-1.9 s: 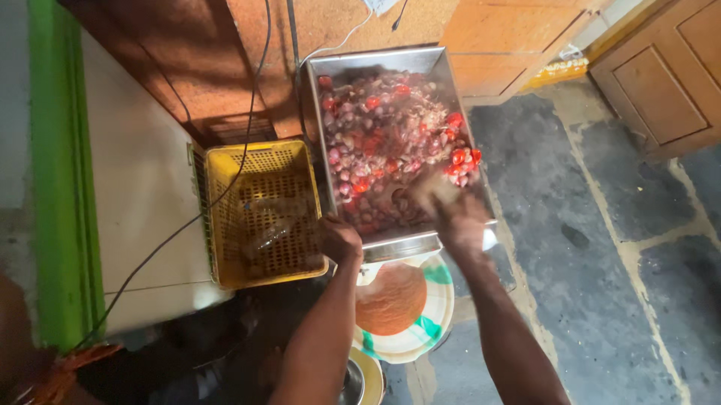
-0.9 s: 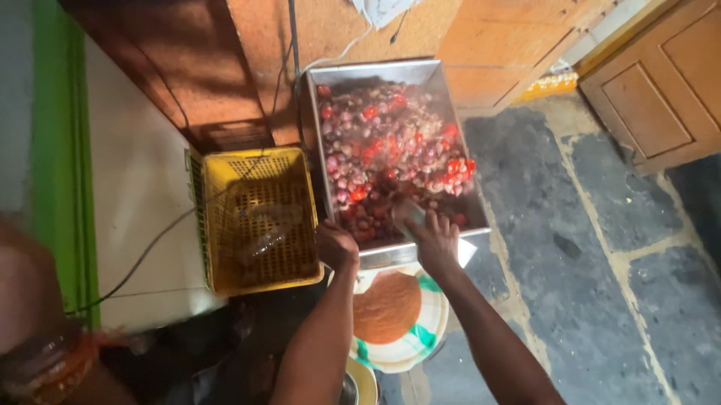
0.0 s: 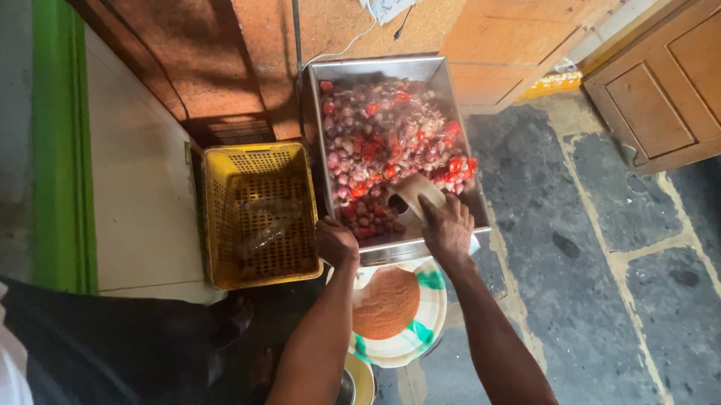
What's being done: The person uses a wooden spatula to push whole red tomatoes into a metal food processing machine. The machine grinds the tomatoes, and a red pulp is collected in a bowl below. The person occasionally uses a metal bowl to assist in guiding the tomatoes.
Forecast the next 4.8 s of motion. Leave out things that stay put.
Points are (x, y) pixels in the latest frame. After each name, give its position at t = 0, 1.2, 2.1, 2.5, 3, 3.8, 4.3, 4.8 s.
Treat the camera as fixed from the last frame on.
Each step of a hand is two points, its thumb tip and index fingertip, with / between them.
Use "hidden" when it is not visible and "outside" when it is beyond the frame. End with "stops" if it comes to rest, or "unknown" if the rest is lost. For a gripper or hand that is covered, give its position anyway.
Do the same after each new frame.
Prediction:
curved scraper: (426, 197) (419, 189) (435, 199) (448, 201) (448, 184) (452, 192) (426, 204) (421, 225)
right hand: (424, 221)/(417, 198) (421, 214)/(414, 194) (424, 226)/(426, 207) (446, 226)/(442, 207) (441, 209)/(445, 187) (430, 222)/(438, 198) (422, 226)/(450, 204) (427, 242)/(410, 220)

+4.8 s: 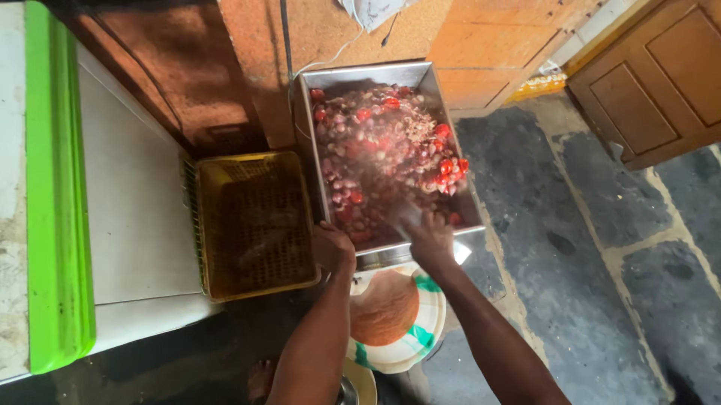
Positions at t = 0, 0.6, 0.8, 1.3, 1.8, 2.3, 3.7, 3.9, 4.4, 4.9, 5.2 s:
curved scraper: (413, 219) (439, 221) (436, 208) (413, 206) (428, 206) (422, 190) (410, 216) (456, 201) (451, 321) (483, 348) (480, 364)
steel bowl: (347, 393) (347, 393) (347, 393) (347, 393) (347, 393) (347, 393) (347, 393) (347, 393) (347, 393) outside (348, 373)
left hand: (321, 220)/(320, 230) (321, 223)/(323, 233) (319, 224)/(323, 235) (320, 226)/(323, 236) (319, 220)/(323, 232) (318, 222)/(322, 232) (320, 215)/(322, 222) (282, 261)/(269, 261) outside (322, 402)/(312, 399) (332, 385)/(327, 386)
right hand: (420, 235)/(402, 215) (441, 238)/(432, 222) (426, 233)/(425, 212) (424, 231)/(409, 210) (420, 229)/(416, 207) (421, 216)/(414, 197) (421, 233)/(406, 218) (455, 236)/(461, 214) (444, 355)/(456, 322) (471, 380)/(487, 350) (467, 372)/(484, 352)

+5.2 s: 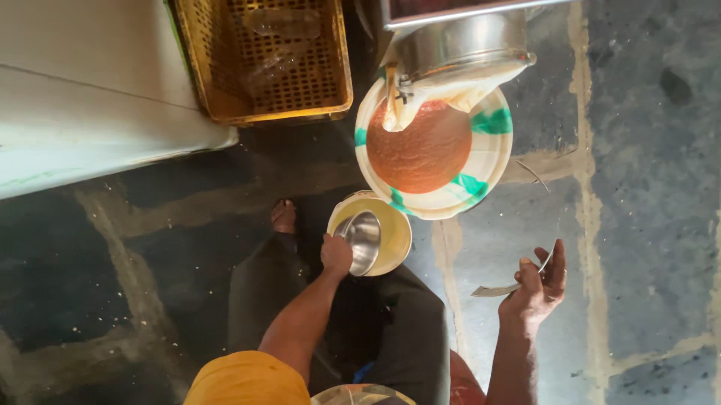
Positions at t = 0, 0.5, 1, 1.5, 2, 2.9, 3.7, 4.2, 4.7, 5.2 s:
curved scraper: (548, 256) (553, 243) (556, 253) (575, 255) (594, 268) (654, 148) (477, 9) outside outside (490, 54)
steel bowl: (358, 242) (375, 218) (367, 221) (363, 240) (288, 175) outside outside outside outside hidden
left hand: (346, 242)/(340, 242) (350, 218)/(346, 220) (336, 216)/(337, 215) (331, 226)/(329, 224) (253, 164)/(268, 160) outside outside outside outside outside
right hand: (525, 264)/(558, 241) (524, 266)/(554, 246) (528, 275)/(558, 256) (546, 283)/(574, 259) (568, 306)/(594, 279) (620, 210)/(656, 170) (479, 55)/outside (472, 12)/outside (531, 43)/outside (461, 99)/(498, 41)

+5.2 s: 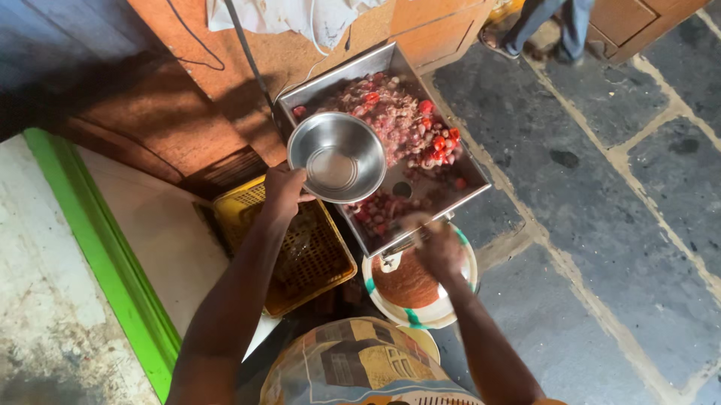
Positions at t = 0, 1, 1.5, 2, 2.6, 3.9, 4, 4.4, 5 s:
curved scraper: (420, 225) (436, 185) (450, 192) (411, 179) (470, 181) (408, 173) (423, 176) (421, 175) (410, 166)
steel bowl: (337, 158) (334, 161) (343, 162) (343, 164) (352, 164) (308, 149) (309, 151) (314, 149) (332, 157)
left hand: (305, 174)/(308, 167) (304, 169)/(306, 167) (311, 170)/(312, 169) (311, 171)/(313, 172) (322, 169)/(321, 168) (274, 164)/(278, 161) (275, 164)/(278, 165) (281, 166)/(285, 165) (300, 166)/(301, 168)
right hand: (417, 247)/(421, 219) (418, 203)/(434, 184) (434, 214)/(442, 196) (412, 200)/(412, 176) (460, 206)/(476, 184) (401, 192)/(404, 170) (410, 187)/(418, 169) (416, 195)/(418, 178) (398, 185)/(408, 167)

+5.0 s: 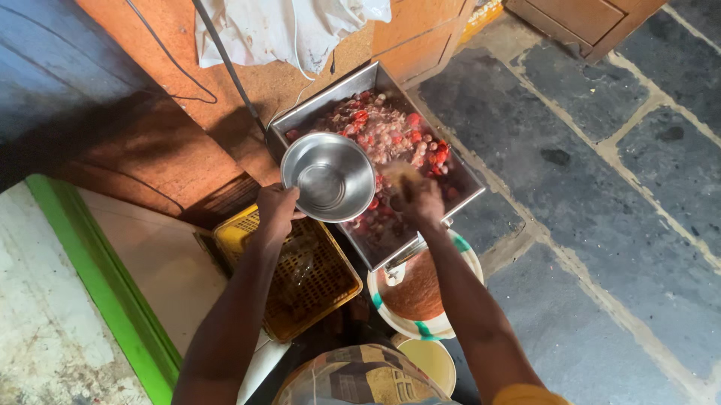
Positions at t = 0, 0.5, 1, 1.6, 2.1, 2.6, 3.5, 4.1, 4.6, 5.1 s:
curved scraper: (406, 178) (438, 200) (473, 194) (394, 231) (394, 199) (430, 194) (454, 186) (421, 231) (465, 194) (439, 187)
steel bowl: (328, 177) (339, 179) (353, 180) (325, 176) (312, 177) (317, 177) (332, 182) (335, 182) (353, 182) (348, 178)
left hand: (298, 189)/(299, 190) (310, 186)/(310, 186) (326, 184)/(325, 185) (294, 190)/(295, 190) (282, 192)/(285, 192) (286, 192)/(289, 194) (300, 192)/(301, 193) (303, 194)/(306, 191) (325, 189)/(323, 191) (318, 186)/(318, 186)
right hand: (395, 197)/(403, 178) (435, 215)/(437, 195) (466, 222)/(478, 195) (403, 243)/(392, 227) (398, 216)/(388, 197) (422, 212)/(441, 189) (454, 204)/(447, 190) (424, 242)/(416, 223) (460, 221)/(471, 196) (437, 208)/(444, 183)

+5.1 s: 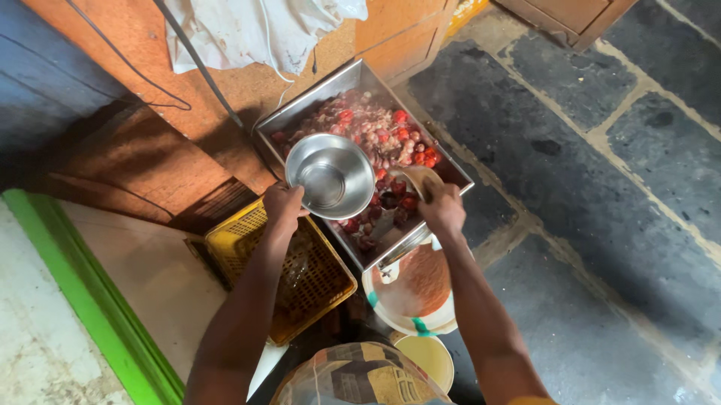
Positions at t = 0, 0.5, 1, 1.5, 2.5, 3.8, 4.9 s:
curved scraper: (421, 180) (385, 173) (375, 146) (403, 163) (443, 191) (433, 181) (447, 199)
steel bowl: (330, 177) (298, 174) (286, 179) (280, 182) (336, 183) (310, 176) (341, 176)
left hand: (300, 186)/(301, 186) (267, 191)/(271, 191) (255, 200)/(257, 200) (248, 203)/(250, 205) (305, 191)/(304, 198) (280, 189)/(282, 190) (312, 182)/(312, 189)
right hand: (420, 201)/(427, 176) (386, 194)/(384, 169) (376, 174)/(375, 151) (393, 184)/(401, 162) (441, 217)/(445, 192) (427, 203)/(436, 181) (443, 226)/(451, 199)

